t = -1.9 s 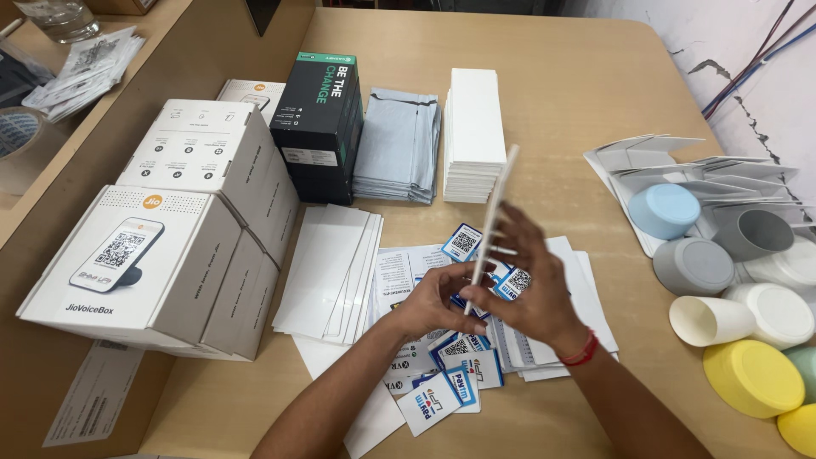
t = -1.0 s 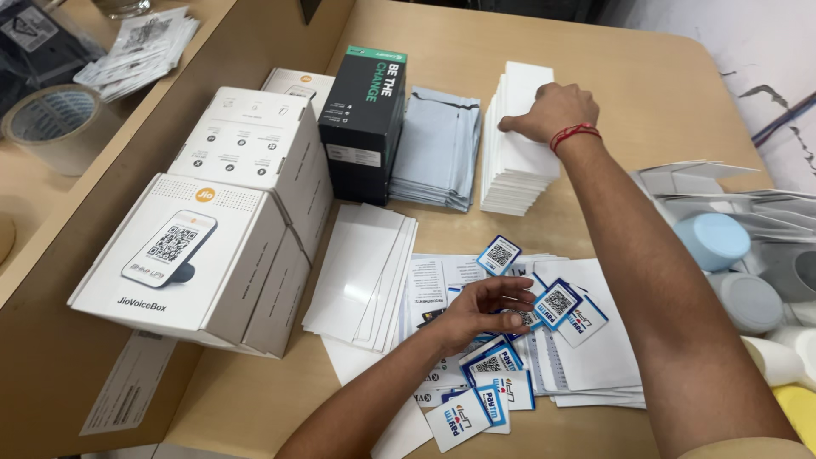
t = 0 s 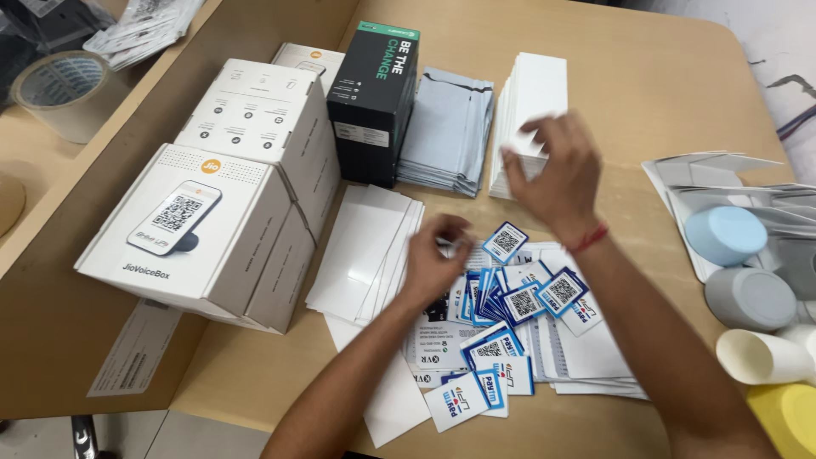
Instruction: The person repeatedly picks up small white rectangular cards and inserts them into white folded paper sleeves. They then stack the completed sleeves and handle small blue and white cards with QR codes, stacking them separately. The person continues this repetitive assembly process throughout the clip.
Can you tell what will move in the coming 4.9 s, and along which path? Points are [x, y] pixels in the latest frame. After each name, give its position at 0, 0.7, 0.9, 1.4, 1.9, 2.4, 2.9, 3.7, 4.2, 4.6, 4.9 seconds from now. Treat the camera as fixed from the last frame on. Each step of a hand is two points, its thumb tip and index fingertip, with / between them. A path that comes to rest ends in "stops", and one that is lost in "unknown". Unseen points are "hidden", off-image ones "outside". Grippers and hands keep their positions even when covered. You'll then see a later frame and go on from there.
bunch of white rectangular cards: [358, 252] [367, 256] [370, 257] [419, 247] [461, 264] [471, 267] stops
left hand: [473, 240]/[468, 228] [397, 234]/[360, 210] [399, 234]/[366, 210] [445, 212]/[413, 206] [466, 220]/[453, 224] [401, 233]/[368, 207] [426, 219]/[388, 205] [470, 225]/[459, 230] [417, 238]/[378, 206] [412, 237]/[374, 199] [410, 239]/[368, 199]
right hand: [508, 153]/[525, 141] [449, 286]/[456, 272] [448, 286]/[455, 277] [461, 269]/[462, 255] [469, 264]/[459, 242] [481, 253]/[463, 249] [479, 256]/[461, 248] [475, 261]/[465, 244] stops

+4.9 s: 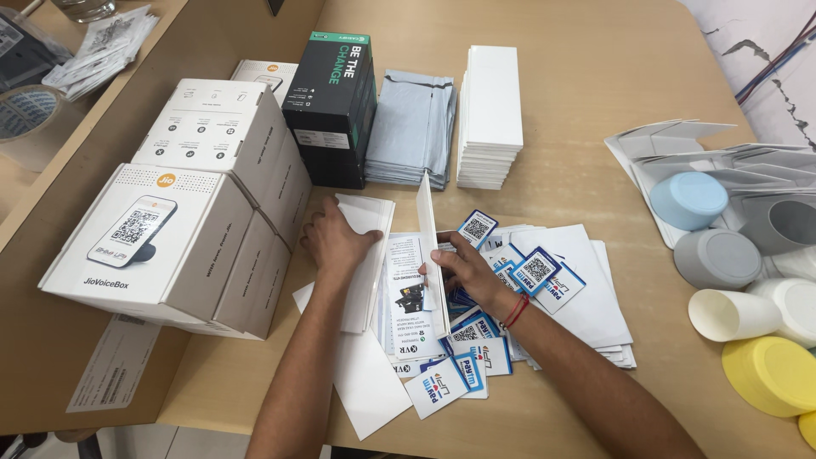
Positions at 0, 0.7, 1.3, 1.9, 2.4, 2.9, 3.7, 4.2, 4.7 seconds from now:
bunch of white rectangular cards: [433, 255] [433, 254] [420, 256] [423, 233] [413, 234] [425, 219] [498, 82] [495, 90] [499, 89]
left hand: [378, 237]/[333, 203] [390, 211]/[349, 196] [417, 208]/[402, 198] [430, 270]/[418, 174] [420, 280]/[413, 196] [392, 220]/[408, 191] [379, 223]/[371, 219] [379, 224]/[370, 220] [376, 239]/[337, 215]
right hand: [436, 253]/[429, 242] [435, 253]/[429, 235] [424, 267]/[424, 234] [409, 302]/[422, 219] [409, 309]/[426, 221] [426, 259]/[443, 197] [476, 95]/[515, 86] [469, 104]/[508, 95] [433, 109]/[464, 86]

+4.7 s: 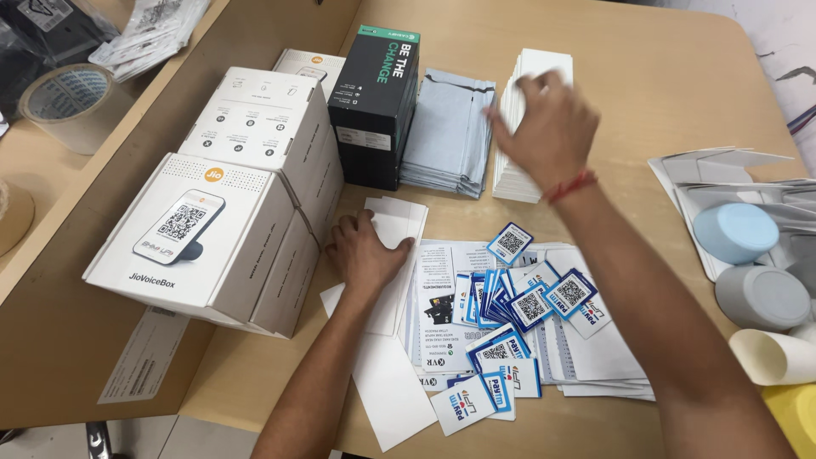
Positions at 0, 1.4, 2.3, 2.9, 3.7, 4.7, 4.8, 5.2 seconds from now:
bunch of white rectangular cards: [389, 264] [467, 260] [448, 267] [456, 272] [446, 269] [453, 273] stops
left hand: [408, 244]/[370, 216] [421, 259]/[374, 222] [426, 234]/[415, 226] [419, 255]/[372, 235] [407, 231]/[402, 215] [419, 258]/[375, 236] [418, 258]/[374, 234] [412, 242]/[362, 216]
right hand: [485, 118]/[520, 97] [475, 260]/[473, 243] [458, 264]/[461, 248] [467, 267]/[463, 249] stops

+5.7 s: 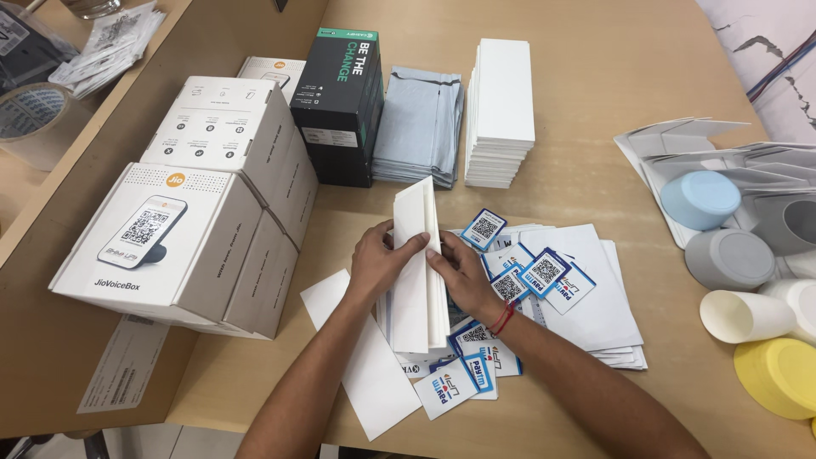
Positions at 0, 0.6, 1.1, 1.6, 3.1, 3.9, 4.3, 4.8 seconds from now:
bunch of white rectangular cards: [418, 264] [413, 232] [411, 233] [394, 228] [489, 81] [504, 85] stops
single white rectangular card: [363, 356] [363, 356] [363, 356] [363, 356] [363, 356] [360, 365] [367, 364] [483, 209]
left hand: [427, 239]/[396, 226] [408, 245]/[401, 193] [417, 291]/[424, 207] [395, 268]/[411, 204] [428, 248]/[424, 223] [372, 228]/[354, 222] [375, 224]/[361, 221] [388, 226]/[401, 218]
right hand: [430, 253]/[423, 236] [414, 285]/[417, 225] [410, 302]/[416, 233] [398, 301]/[410, 228] [469, 99]/[520, 87] outside/[368, 397] [403, 431]/[392, 413] [570, 198]/[570, 201]

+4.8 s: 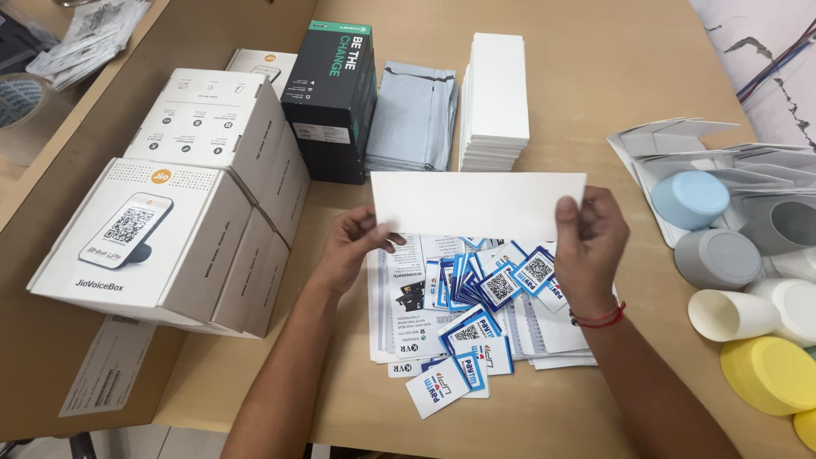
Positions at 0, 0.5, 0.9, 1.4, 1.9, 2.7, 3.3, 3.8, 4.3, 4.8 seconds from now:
single white rectangular card: [477, 207] [424, 223] [488, 111] [501, 78] [497, 82] [494, 90] stops
small blue and white QR cards: [535, 270] [535, 270] [535, 270] [535, 270] [535, 270] [535, 270] [529, 276] [519, 272] [473, 256] [471, 256]
left hand: [382, 223]/[395, 215] [377, 203]/[358, 181] [482, 157]/[456, 119] [497, 132]/[468, 100] [494, 135]/[465, 104] [476, 190]/[451, 157] [510, 285]/[498, 249] [502, 264]/[501, 252] [467, 241]/[485, 236] [468, 240]/[484, 235]
right hand: [564, 197]/[564, 199] [486, 263]/[473, 224] [511, 174]/[522, 127] [518, 115]/[527, 93] [510, 126]/[525, 103] [559, 143]/[581, 120] [510, 304]/[532, 257] [498, 305]/[525, 243] [483, 316]/[511, 248] [496, 294]/[503, 261]

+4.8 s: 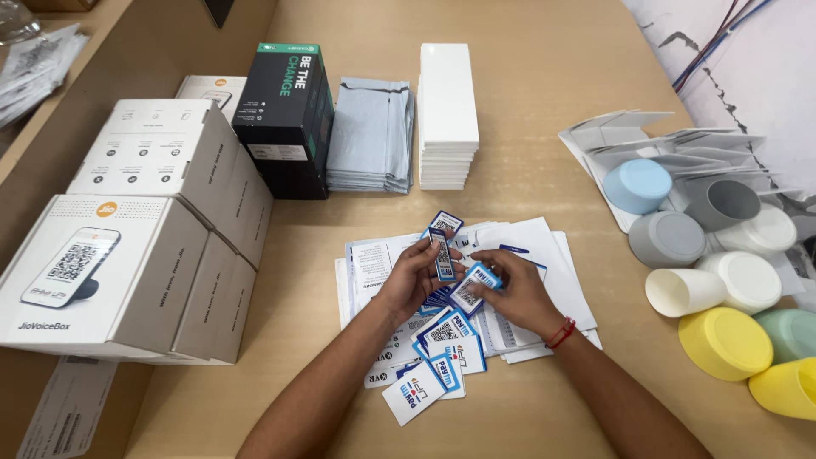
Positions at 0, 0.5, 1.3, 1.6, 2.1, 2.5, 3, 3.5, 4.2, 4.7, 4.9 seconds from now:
small blue and white QR cards: [441, 256] [450, 258] [436, 249] [438, 253] [433, 254] [416, 248] [441, 243] [477, 263] [465, 261] [458, 260] [434, 240]
left hand: [436, 241]/[452, 235] [454, 254]/[455, 237] [439, 243]/[431, 216] [447, 252]/[439, 222] [430, 239]/[429, 219] [419, 235]/[416, 214] [445, 249]/[443, 222] [475, 294]/[481, 248] [471, 280]/[474, 249] [464, 268]/[461, 240] [441, 246]/[435, 222]
right hand: [469, 291]/[473, 258] [488, 268]/[497, 264] [463, 291]/[481, 251] [467, 289]/[482, 259] [460, 292]/[475, 259] [471, 282]/[486, 262] [493, 255]/[495, 251] [478, 276]/[485, 254] [466, 320]/[482, 236] [469, 309]/[481, 240] [476, 291]/[474, 245]

